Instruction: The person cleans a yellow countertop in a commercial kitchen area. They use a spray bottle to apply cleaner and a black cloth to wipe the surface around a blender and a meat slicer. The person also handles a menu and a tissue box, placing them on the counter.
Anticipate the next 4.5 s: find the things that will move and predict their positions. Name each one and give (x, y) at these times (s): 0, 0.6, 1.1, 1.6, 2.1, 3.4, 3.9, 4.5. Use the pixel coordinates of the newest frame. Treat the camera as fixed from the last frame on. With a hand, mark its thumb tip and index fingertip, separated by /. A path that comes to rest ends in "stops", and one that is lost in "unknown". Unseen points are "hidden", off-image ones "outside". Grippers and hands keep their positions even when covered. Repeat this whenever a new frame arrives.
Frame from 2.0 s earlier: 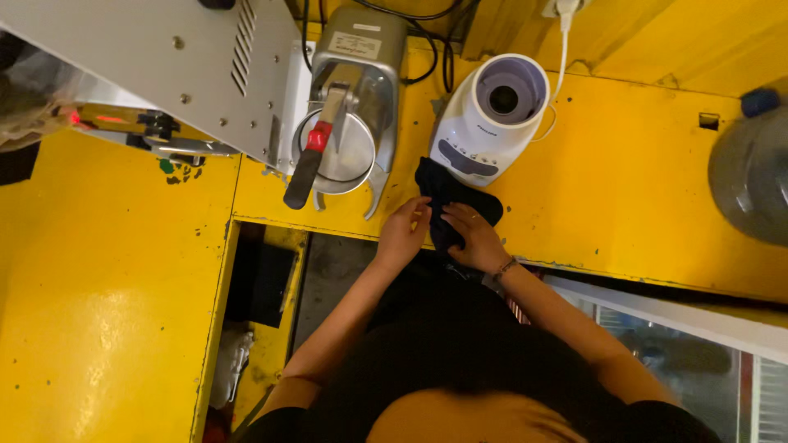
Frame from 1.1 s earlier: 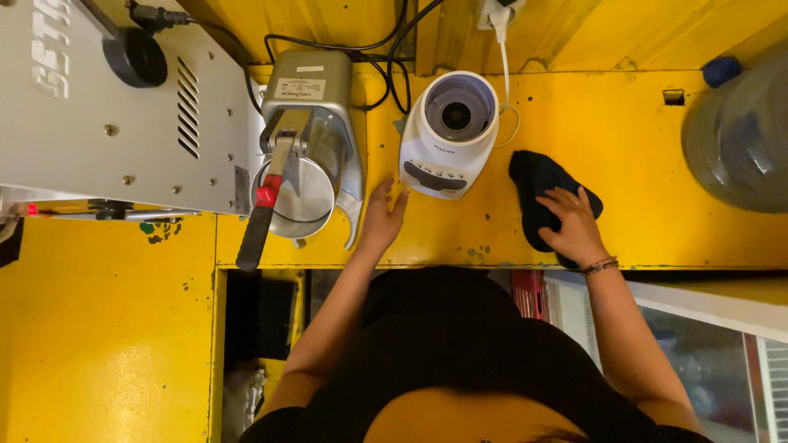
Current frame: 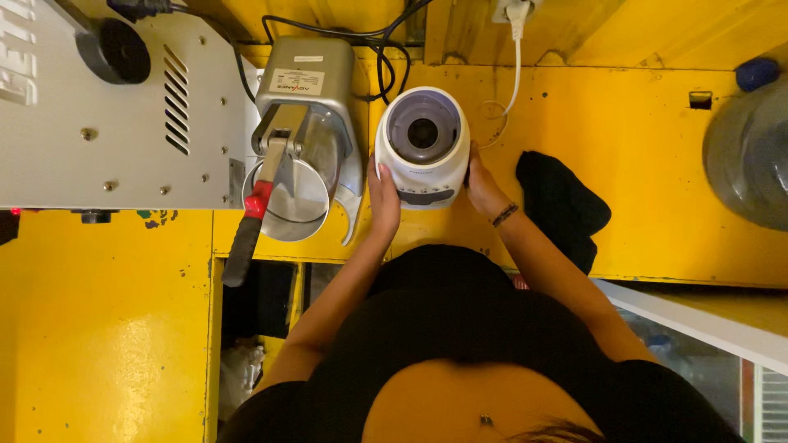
white blender base: (422, 148) (414, 157) (405, 153) stops
white power plug with cord: (517, 14) (517, 14) (502, 47) (503, 40) (503, 33) (498, 22) (494, 12) (492, 13)
left hand: (383, 164)/(374, 153) (382, 165)/(371, 154) (385, 168)/(374, 156) (383, 169)/(373, 156) (375, 177)/(370, 163) (361, 186)/(361, 171) stops
right hand: (475, 144)/(451, 145) (509, 109)/(507, 116) (517, 20)/(509, 40) (518, 33)/(514, 43) (505, 36)/(500, 57) (496, 38)/(503, 72) (494, 34)/(499, 64) (499, 41)/(504, 72)

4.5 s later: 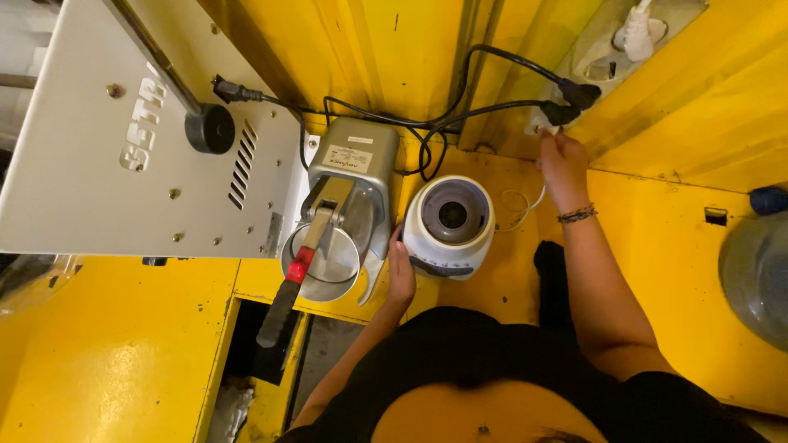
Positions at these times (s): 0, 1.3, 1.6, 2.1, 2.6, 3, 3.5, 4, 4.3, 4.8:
white power plug with cord: (545, 128) (546, 122) (547, 118) (546, 113) (548, 114) (542, 110) (546, 144) (543, 195) (535, 257) (573, 185)
left hand: (399, 244)/(402, 226) (401, 242)/(403, 224) (401, 240)/(404, 223) (402, 239)/(405, 221) (402, 242)/(406, 224) (401, 238)/(403, 222) (402, 229)/(407, 218) (470, 246)/(454, 209) (507, 274)/(518, 245) (445, 248)/(446, 263)
right hand: (544, 132)/(546, 159) (543, 129)/(542, 153) (542, 121)/(539, 145) (542, 117)/(540, 140) (545, 119)/(548, 142) (536, 109)/(536, 135) (542, 149)/(539, 164) (530, 213)/(522, 218) (522, 279)/(515, 278) (569, 192)/(551, 197)

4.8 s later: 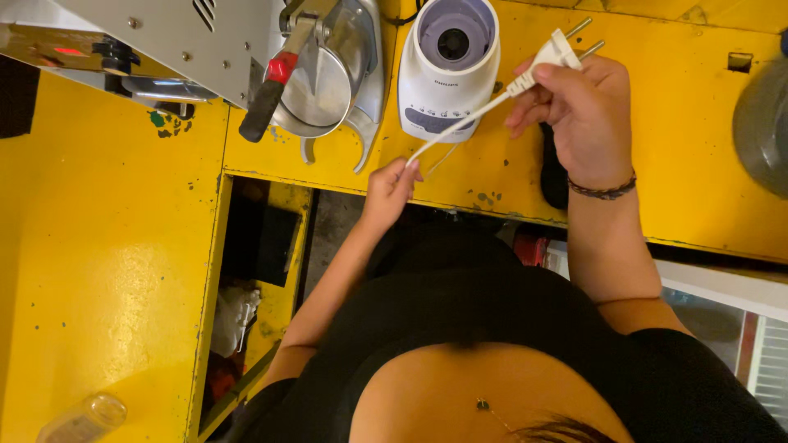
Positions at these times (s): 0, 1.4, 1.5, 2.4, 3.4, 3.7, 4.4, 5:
black cloth: (553, 176) (553, 176) (553, 176) (553, 176) (492, 13) outside (429, 71) (438, 114)
left hand: (415, 164)/(417, 181) (372, 114)/(358, 92) (373, 120)/(358, 101) (396, 118)/(362, 90) (447, 171)/(441, 170) (443, 171)/(437, 171) (439, 174)/(432, 174) (435, 175)/(427, 177)
right hand: (550, 67)/(529, 78) (457, 9)/(455, 4) (459, 16)/(455, 14) (522, 95)/(532, 74) (498, 68)/(532, 25) (458, 79)/(489, 36) (394, 119)/(372, 87) (401, 156)/(386, 132)

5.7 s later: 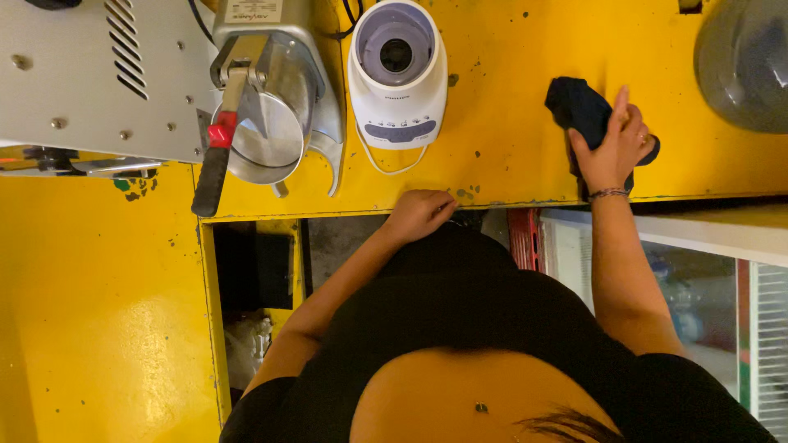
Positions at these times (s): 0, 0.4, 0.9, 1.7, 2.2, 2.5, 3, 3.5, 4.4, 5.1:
black cloth: (593, 127) (587, 145) (502, 172) (579, 155) (613, 173) (603, 191) (519, 248) (399, 329) outside outside
left hand: (455, 206)/(450, 206) (458, 206)/(451, 208) (461, 207)/(456, 205) (481, 214)/(476, 212) (531, 243)/(523, 241) (532, 258)/(528, 250) (499, 281)/(487, 252) (413, 337)/(389, 313) outside/(282, 438) outside
right hand: (573, 137)/(624, 95) (539, 145)/(562, 113) (458, 186)/(456, 156) (549, 159)/(567, 128) (589, 179)/(611, 155) (580, 196)/(595, 172) (512, 251)/(514, 229) (407, 323)/(397, 307) outside outside

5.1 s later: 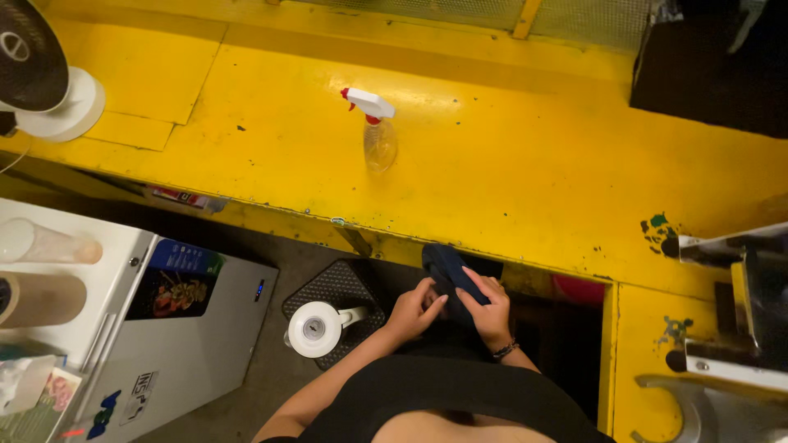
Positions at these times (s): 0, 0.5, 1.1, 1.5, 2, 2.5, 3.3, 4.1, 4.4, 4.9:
black cloth: (454, 279) (452, 243) (450, 240) (452, 240) (458, 243) (458, 245) (450, 265) (495, 298) (516, 324) outside
clear spray bottle with white and red trigger: (378, 133) (378, 133) (378, 133) (378, 133) (362, 135) (374, 159) (392, 206) (416, 238) (458, 277) outside
left hand: (445, 301)/(438, 286) (403, 216)/(387, 211) (388, 151)/(322, 147) (388, 136)/(330, 129) (376, 129)/(330, 114) (381, 138)/(356, 127) (398, 186)/(389, 174) (435, 229)/(438, 214) (495, 285)/(504, 272) outside
right hand: (458, 291)/(464, 270) (457, 250)/(457, 230) (456, 245)/(455, 226) (458, 246)/(457, 226) (466, 251)/(466, 230) (467, 255)/(468, 234) (458, 279)/(462, 256) (495, 310)/(512, 297) (510, 337)/(527, 326) outside

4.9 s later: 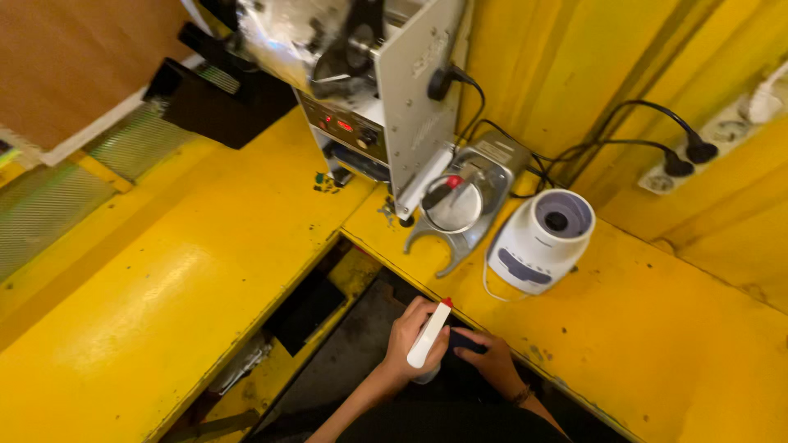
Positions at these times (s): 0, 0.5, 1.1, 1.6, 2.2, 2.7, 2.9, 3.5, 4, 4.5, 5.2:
black cloth: (465, 343) (590, 363) (620, 332) (617, 327) (617, 332) (617, 333) (615, 335) (614, 342) (613, 340) (606, 329) (613, 324)
clear spray bottle with white and red trigger: (428, 342) (627, 329) (661, 264) (653, 254) (658, 263) (668, 268) (669, 267) (670, 278) (661, 277) (662, 257) (665, 251)
left hand: (446, 326)/(444, 309) (614, 331)/(622, 312) (649, 277)/(652, 260) (637, 264)/(633, 256) (644, 278)/(636, 266) (651, 296)/(658, 277) (651, 298)/(660, 283) (651, 312)/(663, 290) (643, 309)/(646, 291) (645, 278)/(647, 263) (639, 266)/(647, 248)
right hand: (459, 354)/(457, 332) (580, 358)/(580, 336) (607, 334)/(610, 313) (612, 334)/(616, 314) (606, 337)/(613, 318) (603, 337)/(612, 323) (602, 338)/(611, 323) (601, 340)/(607, 332) (598, 339)/(606, 327) (597, 335)/(604, 319) (605, 331)/(610, 313)

